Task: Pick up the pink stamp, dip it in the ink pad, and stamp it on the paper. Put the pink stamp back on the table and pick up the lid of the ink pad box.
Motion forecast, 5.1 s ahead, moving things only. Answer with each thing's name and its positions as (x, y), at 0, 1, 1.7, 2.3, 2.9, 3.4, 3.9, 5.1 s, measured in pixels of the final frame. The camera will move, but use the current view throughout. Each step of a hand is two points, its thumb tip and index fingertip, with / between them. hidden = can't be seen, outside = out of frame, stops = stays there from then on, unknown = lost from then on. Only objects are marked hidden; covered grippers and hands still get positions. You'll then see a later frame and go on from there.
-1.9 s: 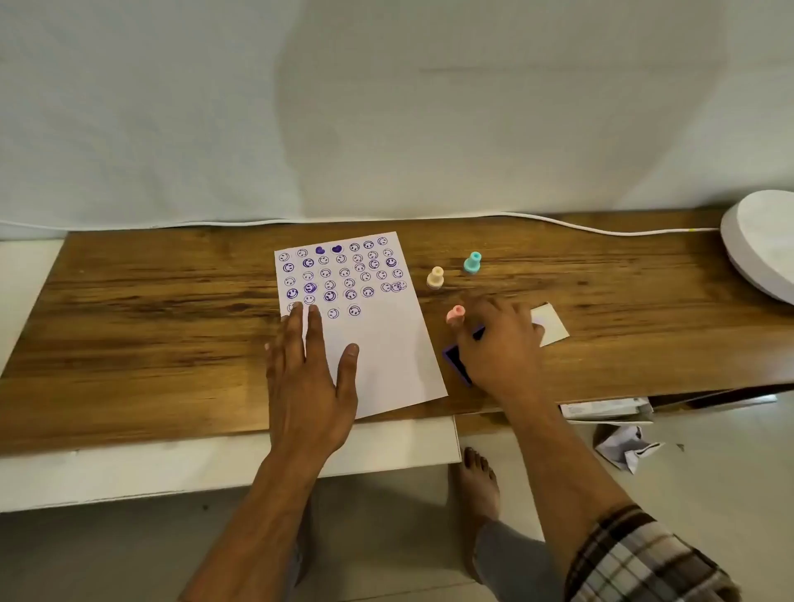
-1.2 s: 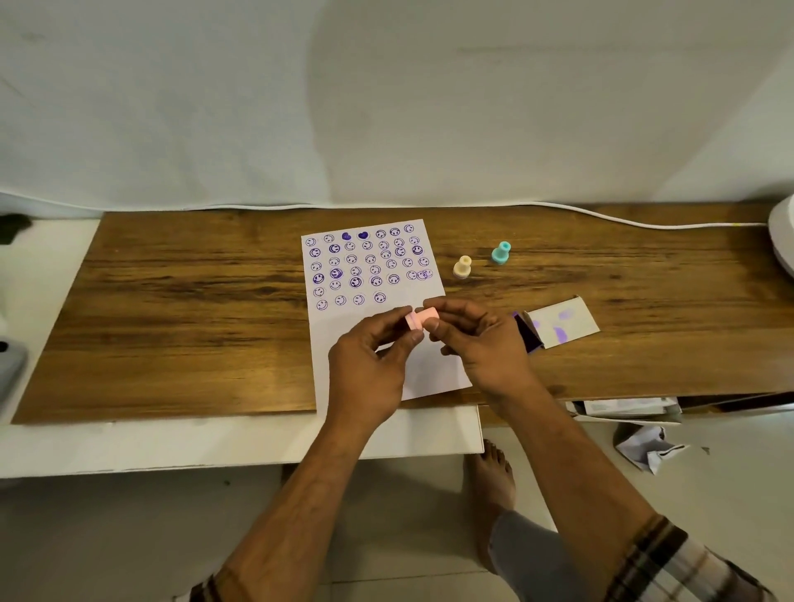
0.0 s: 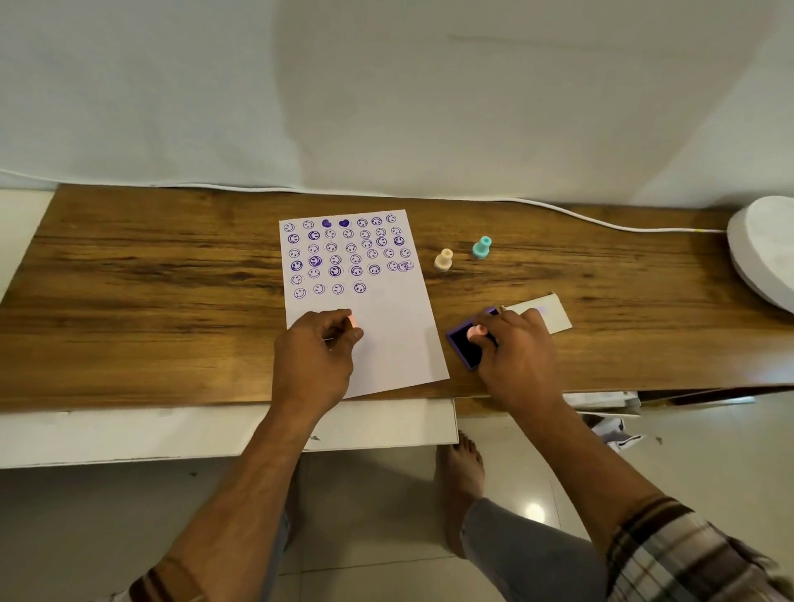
pink stamp: (478, 333) (375, 283) (377, 281) (417, 321) (414, 326) (453, 298) (456, 306) (455, 308)
small pink stamp cap: (352, 321) (354, 332) (355, 332) (394, 325) (400, 328) hidden hidden hidden
left hand: (357, 331)/(347, 312) (353, 337)/(348, 316) (354, 338)/(348, 315) (391, 337)/(390, 320) (400, 336)/(399, 321) (374, 321)/(368, 302) (360, 321)/(358, 301) (315, 316)/(325, 282)
right hand: (480, 354)/(484, 330) (385, 286)/(376, 267) (382, 276)/(378, 265) (422, 329)/(424, 307) (417, 334)/(421, 310) (450, 296)/(463, 285) (453, 305)/(463, 299) (516, 320)/(556, 276)

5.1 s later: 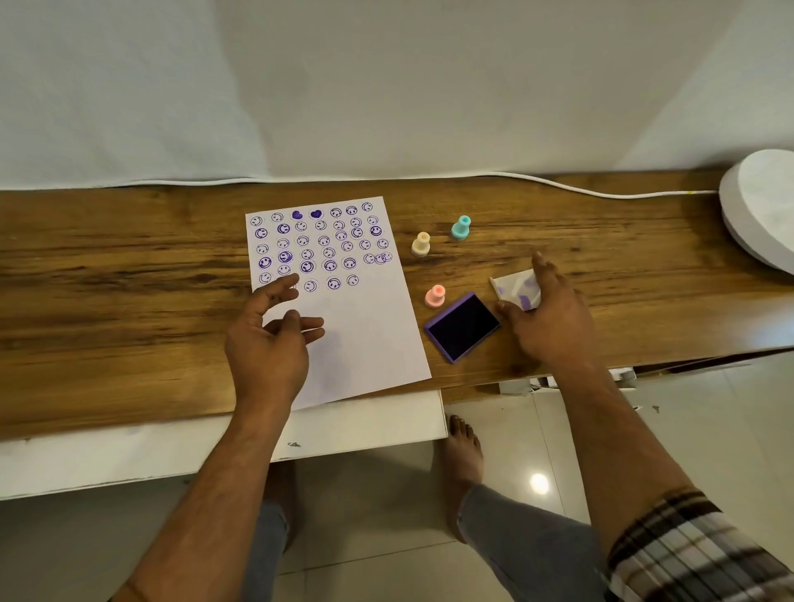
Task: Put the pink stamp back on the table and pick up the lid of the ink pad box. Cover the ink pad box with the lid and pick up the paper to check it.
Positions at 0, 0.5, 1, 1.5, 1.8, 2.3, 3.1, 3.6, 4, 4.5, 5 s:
purple ink pad: (463, 326) (463, 326) (463, 326) (463, 302) (407, 307) (374, 318) (379, 328) (382, 329) (420, 292) (485, 292) (482, 282)
white ink-stained ink pad lid: (519, 289) (487, 312) (463, 323) (459, 318) (427, 319) (401, 330) (399, 331) (401, 332) (434, 301) (492, 301) (494, 297)
left hand: (285, 315)/(292, 278) (283, 313)/(288, 276) (289, 312)/(291, 274) (309, 311)/(318, 284) (371, 325)/(402, 325) (369, 316)/(396, 317) (373, 318)/(400, 320) (375, 321)/(402, 326) (359, 311)/(387, 307) (281, 307)/(297, 293) (316, 324)/(253, 300)
right hand: (502, 302)/(541, 252) (458, 337)/(524, 257) (437, 348)/(490, 275) (429, 340)/(485, 276) (398, 362)/(445, 267) (387, 378)/(405, 285) (396, 376)/(403, 282) (396, 377)/(401, 284) (412, 342)/(446, 254) (467, 321)/(518, 272) (367, 364)/(378, 318)

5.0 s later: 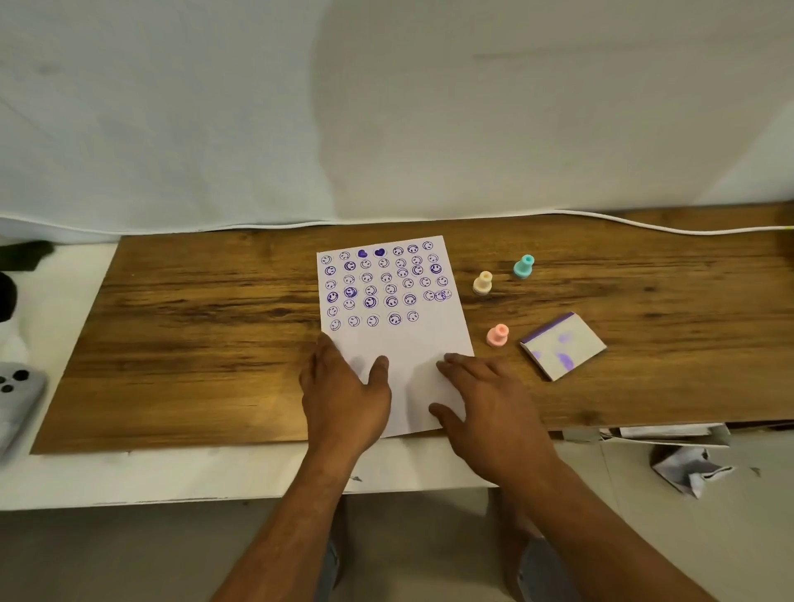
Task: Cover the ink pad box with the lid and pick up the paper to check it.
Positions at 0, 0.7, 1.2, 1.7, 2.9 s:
paper sheet with purple stamps: (396, 334) (376, 303) (390, 285) (389, 283) (398, 329)
left hand: (380, 360)/(323, 334) (326, 340)/(325, 321) (330, 335)/(327, 318) (329, 333)/(326, 317) (346, 365)/(323, 334)
right hand: (428, 402)/(440, 356) (445, 353)/(463, 324) (466, 327)/(474, 325) (468, 325)/(476, 323) (461, 331)/(474, 316)

